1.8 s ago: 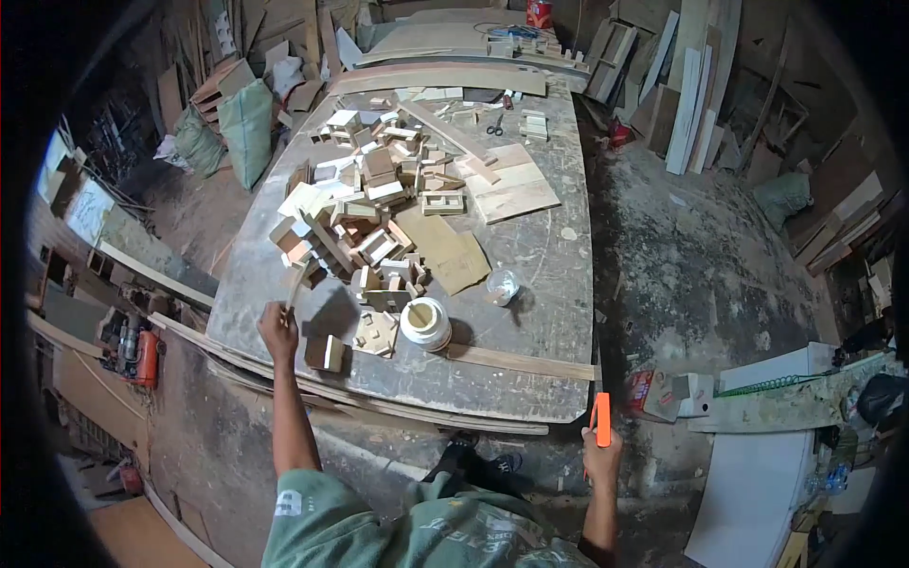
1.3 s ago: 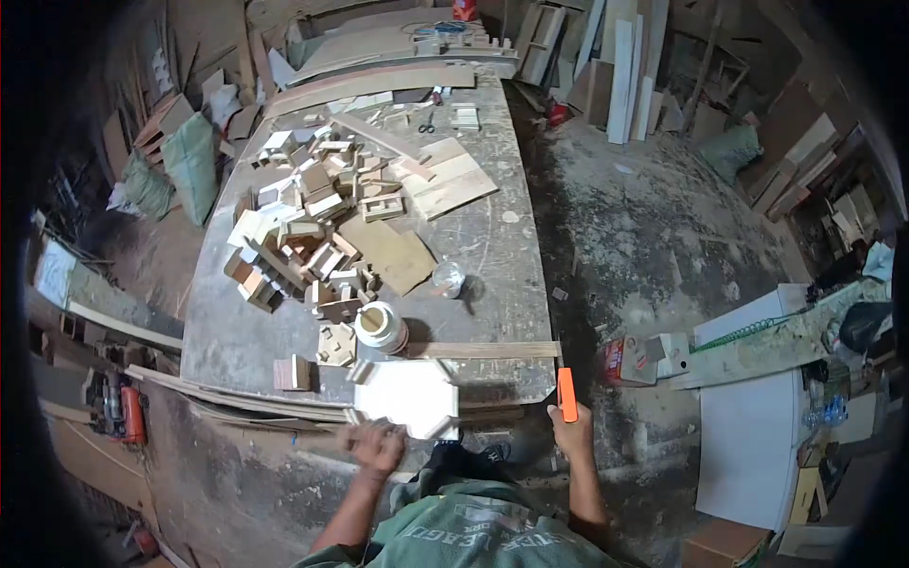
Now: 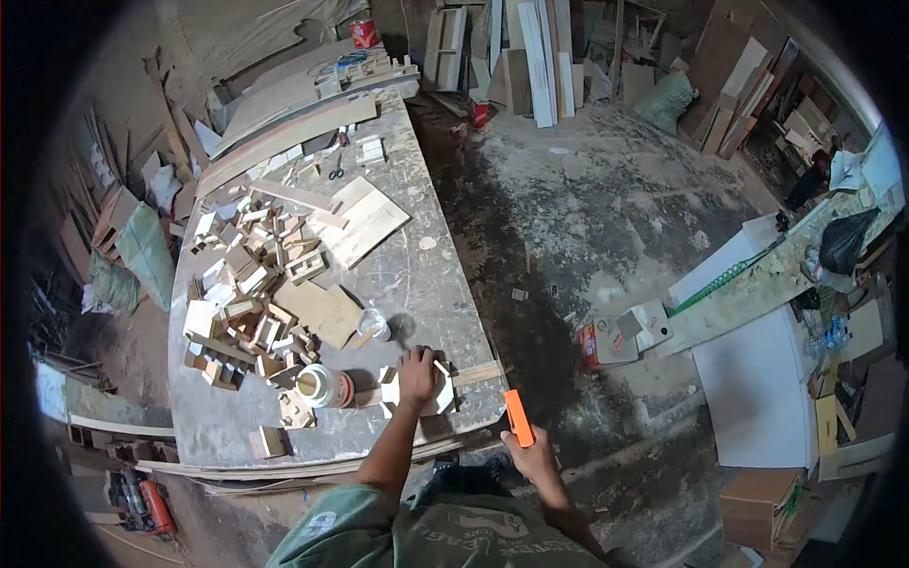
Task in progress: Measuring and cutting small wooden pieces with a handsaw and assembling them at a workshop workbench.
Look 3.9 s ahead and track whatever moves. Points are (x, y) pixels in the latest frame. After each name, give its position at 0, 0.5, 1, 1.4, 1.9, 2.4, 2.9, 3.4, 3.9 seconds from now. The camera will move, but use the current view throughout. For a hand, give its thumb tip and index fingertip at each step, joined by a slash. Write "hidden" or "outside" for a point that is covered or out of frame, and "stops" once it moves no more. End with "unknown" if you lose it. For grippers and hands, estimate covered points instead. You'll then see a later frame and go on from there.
left hand: (437, 371)/(434, 357) (434, 365)/(427, 352) (433, 365)/(425, 348) (434, 360)/(422, 340) stops

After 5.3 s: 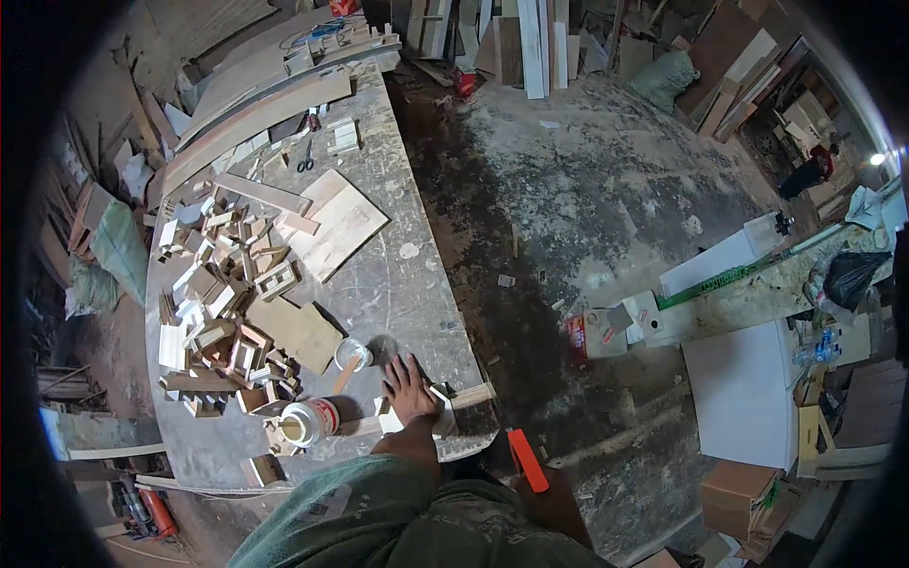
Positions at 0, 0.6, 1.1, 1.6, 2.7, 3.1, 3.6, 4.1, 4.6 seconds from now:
handsaw with orange handle: (516, 432) (507, 418) (501, 408) (502, 403) (502, 405) (510, 409) (511, 412) (514, 409) (514, 405)
right hand: (511, 479)/(522, 487) (502, 464)/(510, 469) (498, 456)/(508, 461) (499, 450)/(507, 454) (503, 455)/(510, 461) (505, 450)/(510, 455) (508, 453)/(517, 463) (512, 446)/(515, 448) (513, 448)/(522, 449)

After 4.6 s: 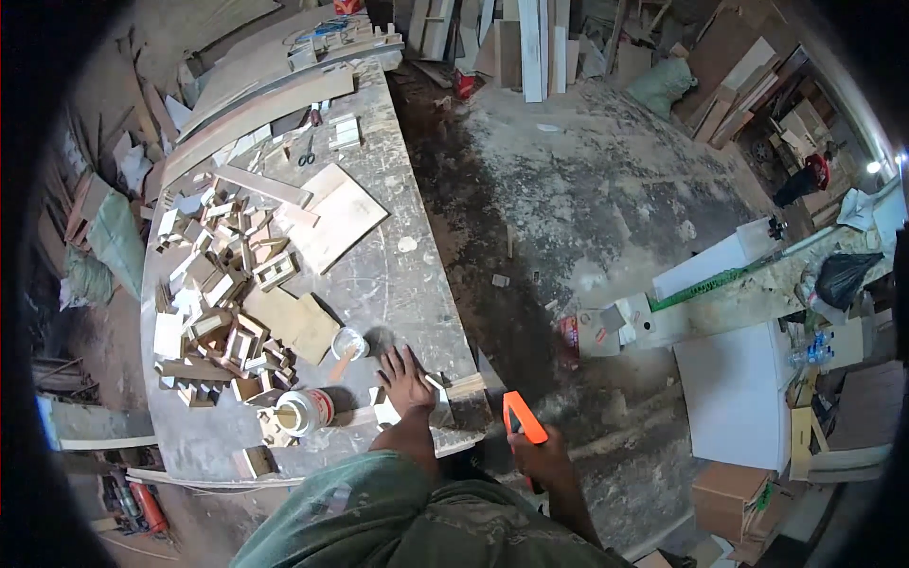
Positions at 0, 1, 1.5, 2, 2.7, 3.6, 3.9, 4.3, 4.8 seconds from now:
handsaw with orange handle: (508, 396) (508, 403) (501, 394) (501, 395) (511, 411) (498, 394) (541, 400) (550, 374) (394, 277)
octagonal wooden tray: (411, 402) (410, 404) (411, 402) (409, 404) (409, 407) (408, 407) (410, 411) (409, 426) (399, 520)
left hand: (420, 374)/(403, 348) (417, 375)/(400, 348) (419, 375)/(401, 348) (418, 374)/(402, 349) (419, 375)/(402, 347) (420, 374)/(403, 347) (419, 368)/(406, 348) (416, 374)/(408, 372) (402, 453)/(395, 454)
right hand: (507, 439)/(516, 440) (508, 449)/(517, 448) (498, 441)/(505, 442) (495, 441)/(504, 442) (514, 452)/(521, 455) (492, 432)/(500, 436) (528, 427)/(533, 435) (540, 411)/(550, 408) (433, 350)/(436, 333)

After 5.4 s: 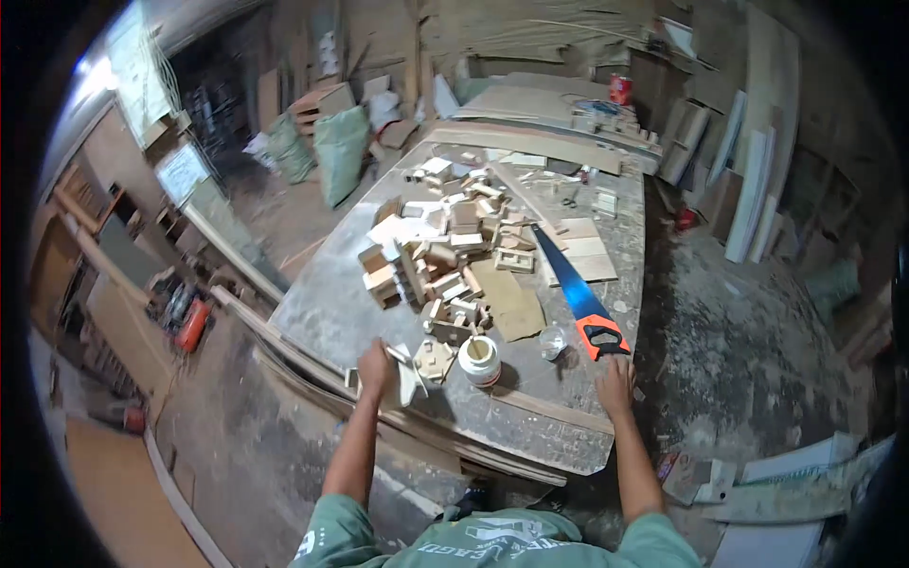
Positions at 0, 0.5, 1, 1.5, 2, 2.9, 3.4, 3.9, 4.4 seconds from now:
octagonal wooden tray: (402, 375) (395, 330) stops
left hand: (385, 344)/(382, 348) (376, 302)/(376, 295) (634, 524)/(639, 519) outside/(706, 563) (745, 567)/(761, 553) unknown
right hand: (601, 378)/(609, 356) (622, 498)/(625, 492) outside/(669, 565) outside outside unknown

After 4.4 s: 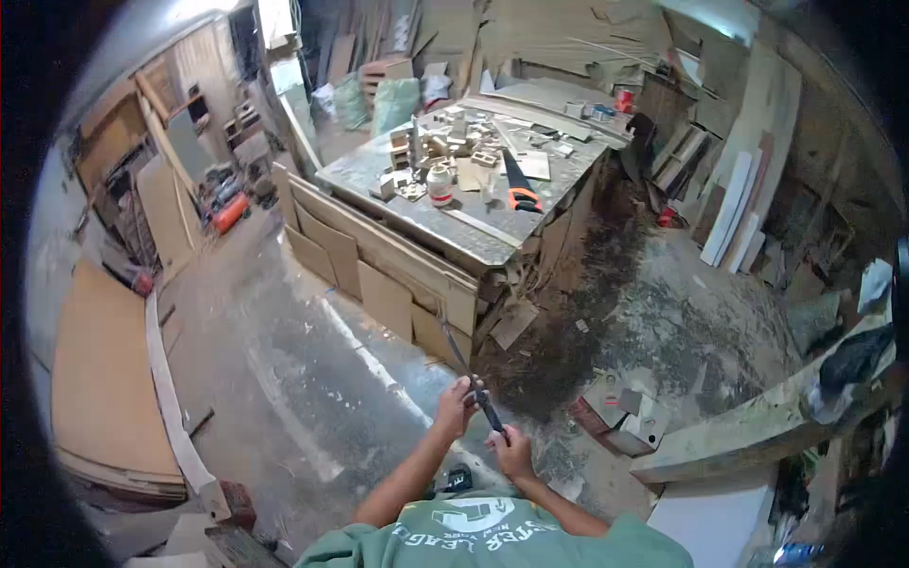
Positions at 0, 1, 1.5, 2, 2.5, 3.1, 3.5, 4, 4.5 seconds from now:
narrow black-handled saw: (470, 375) (544, 251) (547, 241) (535, 254) (512, 251) (510, 252) (508, 251) (514, 257) (505, 259)
left hand: (464, 379)/(474, 378) (409, 301)/(412, 301) (459, 250)/(464, 242) (474, 261)/(487, 248) (497, 269)/(508, 258) stops
right hand: (493, 435)/(492, 435) (532, 263)/(536, 271) (528, 266)/(532, 268) (515, 279)/(528, 274) (494, 277)/(513, 272) (492, 274)/(510, 273) (493, 272)/(508, 272) (510, 274)/(519, 277) (497, 280)/(509, 280)

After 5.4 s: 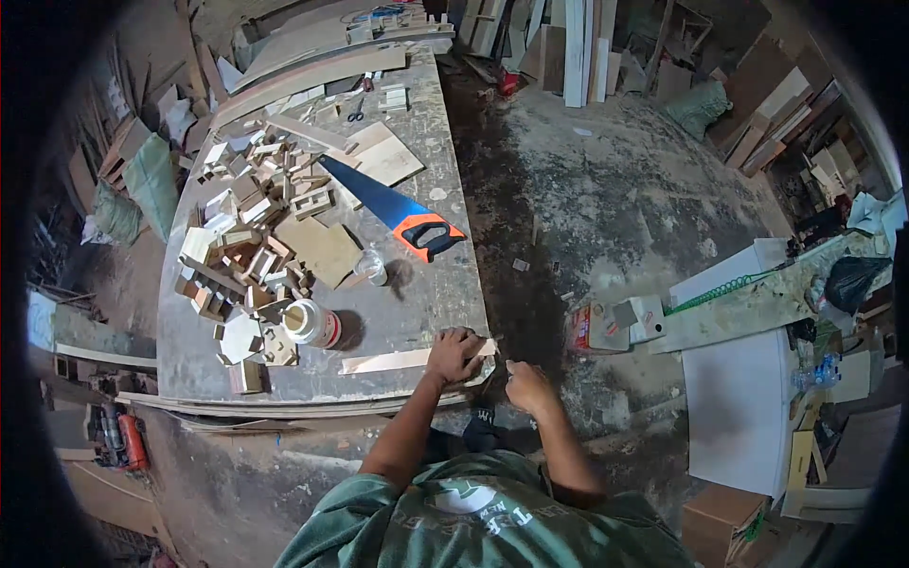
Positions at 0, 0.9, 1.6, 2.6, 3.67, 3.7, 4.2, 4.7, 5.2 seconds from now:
right hand: (513, 377)/(509, 365) (508, 371)/(504, 361) (502, 364)/(496, 355) (505, 366)/(508, 364) (498, 365)/(500, 370) (498, 364)/(500, 369) (495, 374)/(497, 377) (493, 372)/(499, 371) (498, 378)/(500, 379)

